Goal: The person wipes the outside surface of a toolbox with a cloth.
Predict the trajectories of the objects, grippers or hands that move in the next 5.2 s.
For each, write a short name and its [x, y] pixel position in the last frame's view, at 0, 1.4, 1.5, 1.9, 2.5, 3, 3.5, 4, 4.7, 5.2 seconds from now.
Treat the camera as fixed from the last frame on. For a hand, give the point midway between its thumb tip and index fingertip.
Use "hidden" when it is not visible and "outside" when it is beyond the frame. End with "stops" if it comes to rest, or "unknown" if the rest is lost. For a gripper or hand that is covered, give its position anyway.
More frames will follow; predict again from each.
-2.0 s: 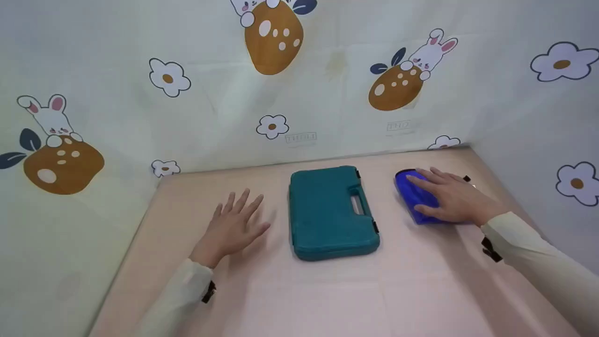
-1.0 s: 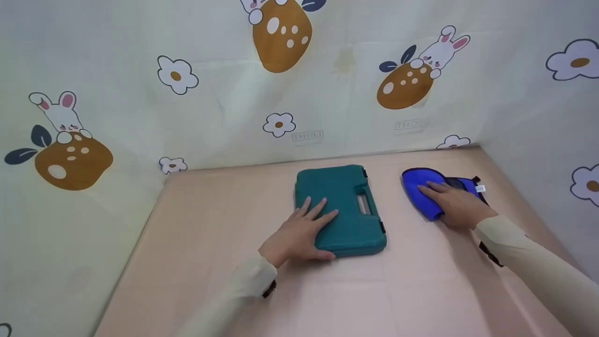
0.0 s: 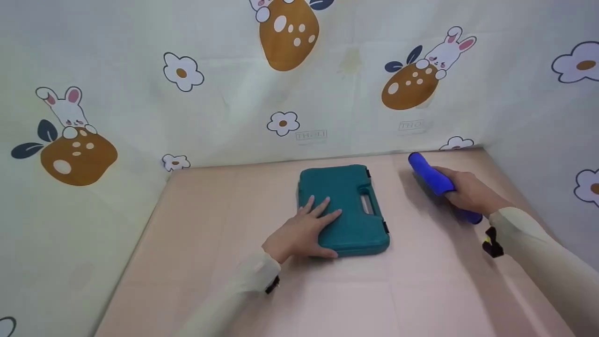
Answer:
blue cloth with black trim: [440, 184] [377, 163] [375, 164] [370, 165] [365, 166] [343, 164] [321, 168] [317, 169] [317, 168] [323, 165]
right hand: [433, 182] [367, 163] [364, 164] [359, 169] [356, 169] [334, 165] [308, 169] [305, 171] [304, 172] [315, 171]

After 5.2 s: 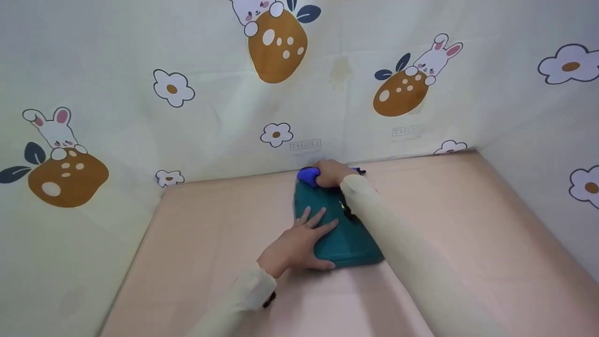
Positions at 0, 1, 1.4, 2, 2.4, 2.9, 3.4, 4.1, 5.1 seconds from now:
blue cloth with black trim: [318, 175] [357, 174] [360, 174] [365, 173] [366, 173] [354, 170] [332, 178] [317, 184] [316, 185]
right hand: [311, 181] [349, 176] [352, 175] [356, 175] [357, 171] [346, 167] [319, 178] [304, 198] [306, 198]

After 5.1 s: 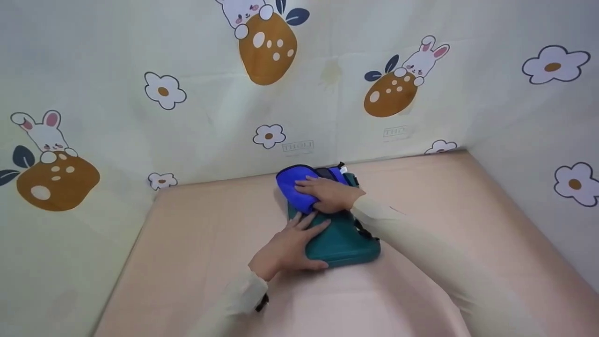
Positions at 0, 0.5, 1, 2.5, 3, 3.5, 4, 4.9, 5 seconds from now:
blue cloth with black trim: [308, 186] [309, 186] [326, 184] [343, 180] [343, 181] [343, 181] [340, 184] [312, 203] [310, 204]
right hand: [298, 200] [301, 199] [316, 194] [337, 189] [337, 188] [337, 190] [335, 194] [302, 220] [300, 222]

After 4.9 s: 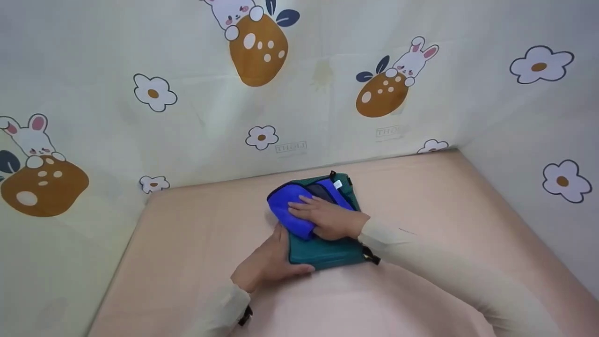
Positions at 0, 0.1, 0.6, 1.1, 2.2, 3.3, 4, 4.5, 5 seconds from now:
blue cloth with black trim: [306, 204] [304, 205] [303, 206] [306, 206] [326, 199] [328, 208] [315, 223] [312, 233] [315, 237]
right hand: [295, 221] [293, 223] [293, 224] [297, 224] [317, 213] [318, 223] [305, 240] [300, 253] [308, 257]

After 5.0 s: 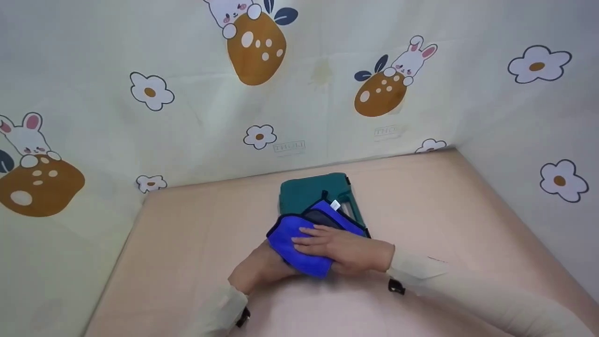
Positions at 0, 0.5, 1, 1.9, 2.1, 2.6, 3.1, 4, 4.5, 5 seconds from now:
blue cloth with black trim: [314, 237] [321, 239] [336, 236] [348, 219] [349, 214] [349, 209] [351, 203] [351, 203] [351, 199] [373, 177]
left hand: [305, 249] [293, 243] stops
right hand: [306, 257] [320, 258] [334, 254] [349, 228] [348, 224] [349, 217] [350, 212] [350, 211] [357, 207] [378, 178]

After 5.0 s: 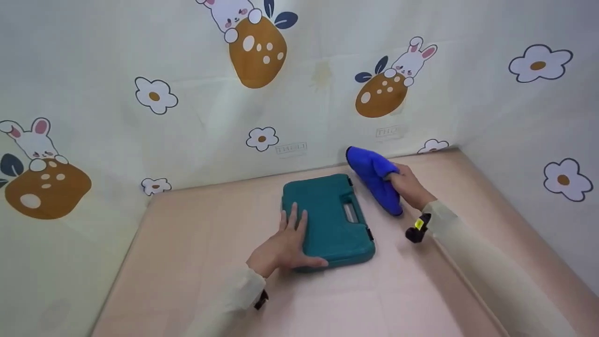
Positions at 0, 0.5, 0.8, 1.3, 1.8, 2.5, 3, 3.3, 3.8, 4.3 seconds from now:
blue cloth with black trim: [375, 178] [368, 180] [361, 184] [361, 184] [360, 186] [362, 191] [366, 199] [368, 202] [371, 209] [375, 223]
right hand: [380, 179] [367, 182] [355, 187] [353, 187] [351, 185] [353, 195] [355, 202] [356, 205] [360, 213] [363, 221]

